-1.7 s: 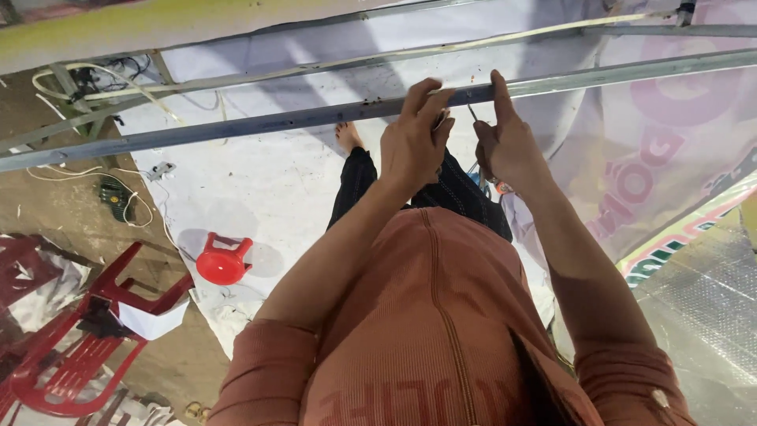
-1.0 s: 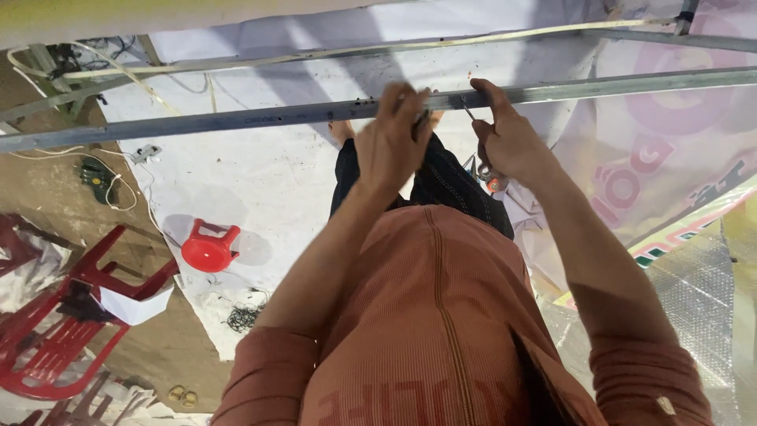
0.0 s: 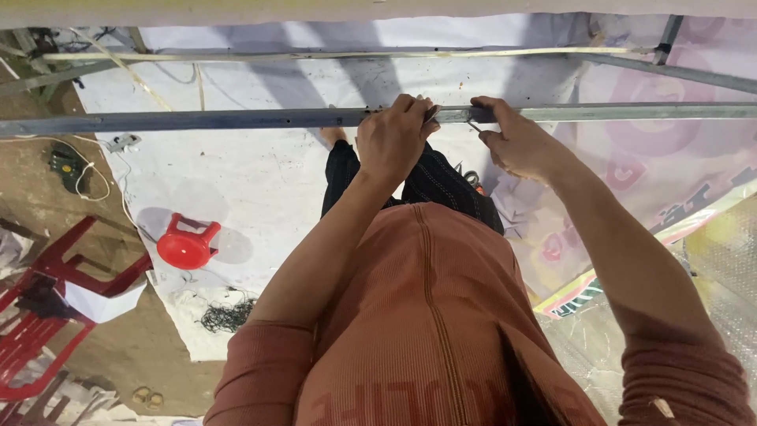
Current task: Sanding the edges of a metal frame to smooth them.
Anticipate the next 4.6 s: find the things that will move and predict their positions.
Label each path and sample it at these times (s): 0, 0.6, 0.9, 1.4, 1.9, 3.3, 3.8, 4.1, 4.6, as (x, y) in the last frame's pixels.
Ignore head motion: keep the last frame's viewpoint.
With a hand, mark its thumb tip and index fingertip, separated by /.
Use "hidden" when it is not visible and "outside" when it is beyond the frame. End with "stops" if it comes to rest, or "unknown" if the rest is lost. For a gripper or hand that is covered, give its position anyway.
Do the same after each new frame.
dark brown sandpaper sheet: (431, 114) (430, 115) (432, 114) (433, 114) (427, 113) (433, 113) (431, 113) (428, 116) (486, 98)
thin metal blade tool: (474, 125) (475, 116) (476, 126) (473, 123) (473, 127) (475, 124) (473, 121) (481, 125) (526, 128)
left hand: (437, 125)/(423, 108) (435, 126)/(423, 110) (436, 125)/(425, 111) (434, 125)/(424, 112) (434, 121)/(418, 108) (435, 125)/(423, 112) (433, 127)/(423, 114) (434, 126)/(424, 112) (456, 99)/(458, 108)
right hand: (488, 136)/(479, 107) (479, 122)/(469, 100) (489, 136)/(479, 107) (477, 132)/(473, 109) (484, 137)/(475, 105) (483, 134)/(478, 103) (470, 124)/(469, 107) (487, 132)/(480, 105) (525, 142)/(514, 126)

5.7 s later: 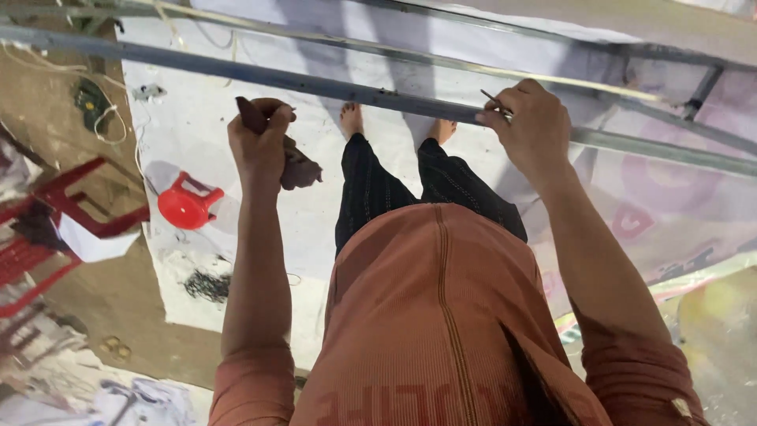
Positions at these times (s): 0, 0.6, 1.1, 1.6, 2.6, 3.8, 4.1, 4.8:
dark brown sandpaper sheet: (251, 115) (246, 113) (103, 99) (187, 88) (341, 67) (334, 69) (283, 54) (409, 102)
crumpled gray-brown rag: (297, 168) (298, 156) (168, 148) (207, 132) (284, 100) (285, 105) (243, 116) (264, 65)
thin metal blade tool: (493, 101) (494, 87) (494, 88) (397, 137) (358, 95) (380, 110) (273, 100) hidden
left hand: (288, 111)/(291, 112) (273, 99)/(275, 105) (115, 81)/(119, 96) (226, 69)/(236, 56) (342, 93)/(376, 72) (346, 93)/(366, 71) (303, 62)/(316, 83) (235, 65)/(235, 46)
right hand: (480, 116)/(491, 112) (501, 104)/(500, 112) (500, 104)/(490, 93) (377, 134)/(372, 127) (335, 106)/(364, 96) (372, 112)/(391, 105) (256, 103)/(282, 91) (392, 118)/(402, 87)

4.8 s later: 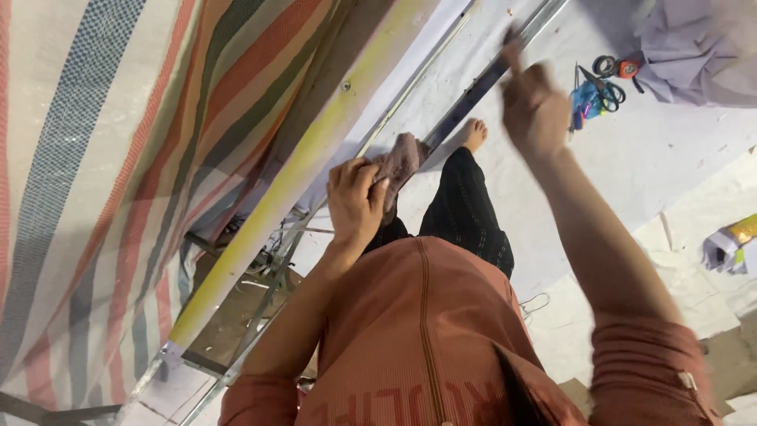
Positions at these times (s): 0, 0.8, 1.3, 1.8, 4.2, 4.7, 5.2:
dark brown sandpaper sheet: (511, 47) outside outside outside outside outside outside
crumpled gray-brown rag: (400, 163) (489, 67) (480, 71) outside outside outside (493, 49)
left hand: (389, 184)/(377, 175) (482, 89)/(487, 45) (486, 92)/(464, 75) (556, 19)/outside outside outside (508, 59)/(479, 61)
right hand: (512, 74)/(496, 46) outside outside outside outside outside outside

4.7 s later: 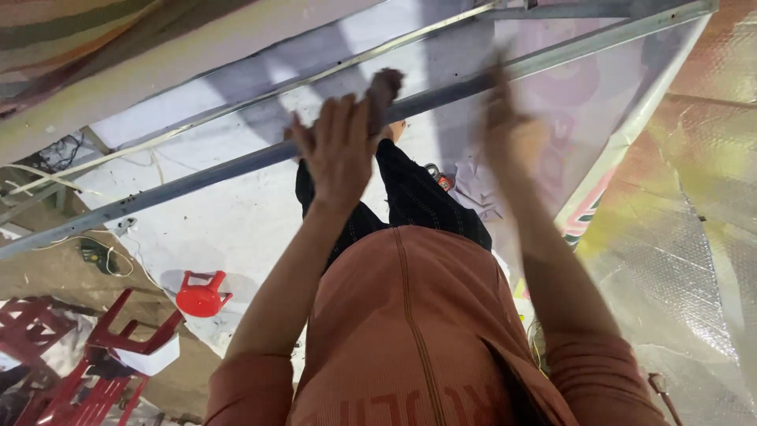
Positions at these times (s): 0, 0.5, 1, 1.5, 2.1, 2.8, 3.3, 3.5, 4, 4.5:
dark brown sandpaper sheet: (498, 73) (367, 115) (386, 112) (436, 89) (577, 127) (667, 82) (657, 28) (503, 81) (608, 26) (570, 40)
crumpled gray-brown rag: (381, 97) (196, 167) (186, 158) (211, 142) (484, 60) (538, 51) (414, 98) (425, 84) (374, 101) (317, 130)
left hand: (368, 124)/(360, 104) (199, 184)/(184, 168) (190, 190)/(166, 166) (223, 172)/(193, 150) (456, 122)/(483, 69) (480, 85)/(545, 59) (405, 143)/(407, 103) (415, 118)/(417, 90) (371, 130)/(363, 108) (325, 149)/(307, 131)
right hand: (504, 104)/(507, 77) (394, 149)/(390, 120) (370, 143)/(371, 119) (420, 125)/(427, 106) (565, 147)/(594, 107) (659, 102)/(694, 66) (611, 70)/(643, 41) (570, 89)/(589, 92) (582, 84)/(598, 40) (568, 45)/(573, 55)

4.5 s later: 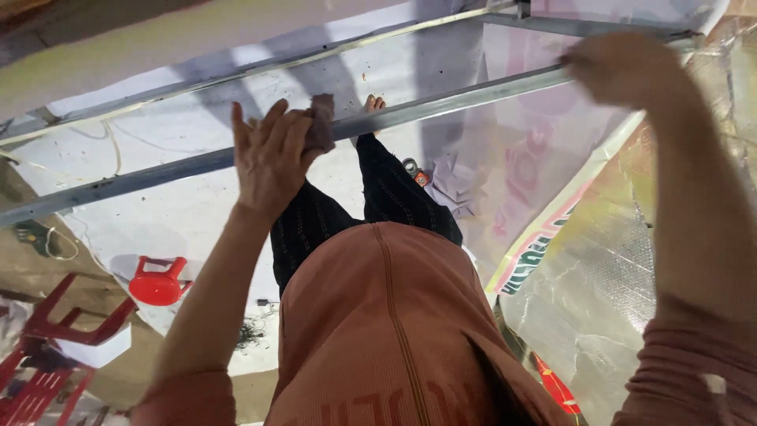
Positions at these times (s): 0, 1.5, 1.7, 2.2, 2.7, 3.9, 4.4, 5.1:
dark brown sandpaper sheet: (570, 59) (160, 176) (184, 167) (194, 160) (287, 173) (322, 235) (325, 239) (307, 197)
crumpled gray-brown rag: (318, 122) outside outside outside (133, 161) hidden (252, 146) (167, 159)
left hand: (324, 142)/(308, 122) outside outside outside (151, 174)/(122, 162) unknown
right hand: (569, 64)/(570, 73) (155, 204)/(131, 170) (197, 198)/(178, 168) (193, 181)/(174, 159) (283, 188)/(286, 163) (311, 249)/(332, 225) (314, 249)/(334, 221) (303, 203)/(313, 176)

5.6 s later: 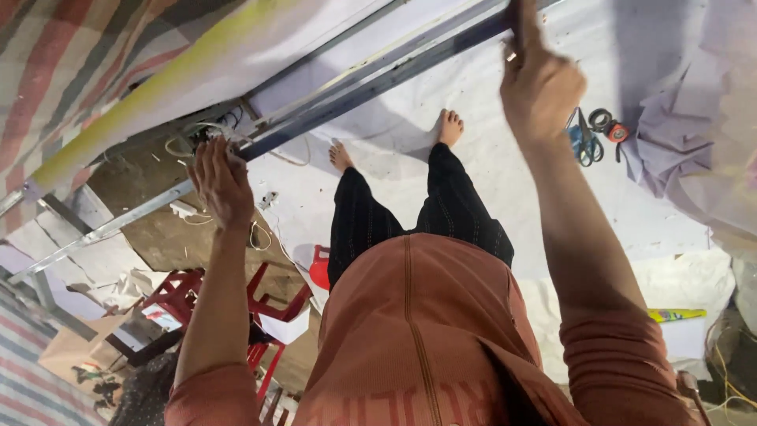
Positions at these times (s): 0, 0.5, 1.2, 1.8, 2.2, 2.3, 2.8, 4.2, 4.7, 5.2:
dark brown sandpaper sheet: (517, 21) (317, 134) (254, 224) (270, 214) (286, 236) (284, 246) (289, 242) (274, 136) (264, 135) (250, 141)
crumpled gray-brown rag: (234, 154) (217, 176) (221, 245) (254, 252) (252, 248) (250, 257) (245, 273) (187, 198) (133, 213) (128, 212)
thin metal blade tool: hidden hidden hidden hidden hidden (311, 215) (333, 206) hidden hidden hidden
left hand: (240, 155)/(224, 135) (220, 185)/(226, 173) (221, 221)/(226, 227) (254, 220)/(253, 236) (258, 227)/(263, 195) (263, 241)/(274, 209) (262, 258)/(262, 245) (162, 179)/(164, 181) (106, 202)/(113, 205) (93, 204)/(102, 190)
right hand: (505, 39)/(520, 5) (309, 161)/(321, 147) (269, 222)/(270, 217) (292, 216)/(290, 212) (285, 239)/(293, 226) (284, 248)/(294, 230) (309, 246)/(306, 234) (298, 172)/(290, 127) (270, 161)/(273, 125) (260, 169)/(246, 139)

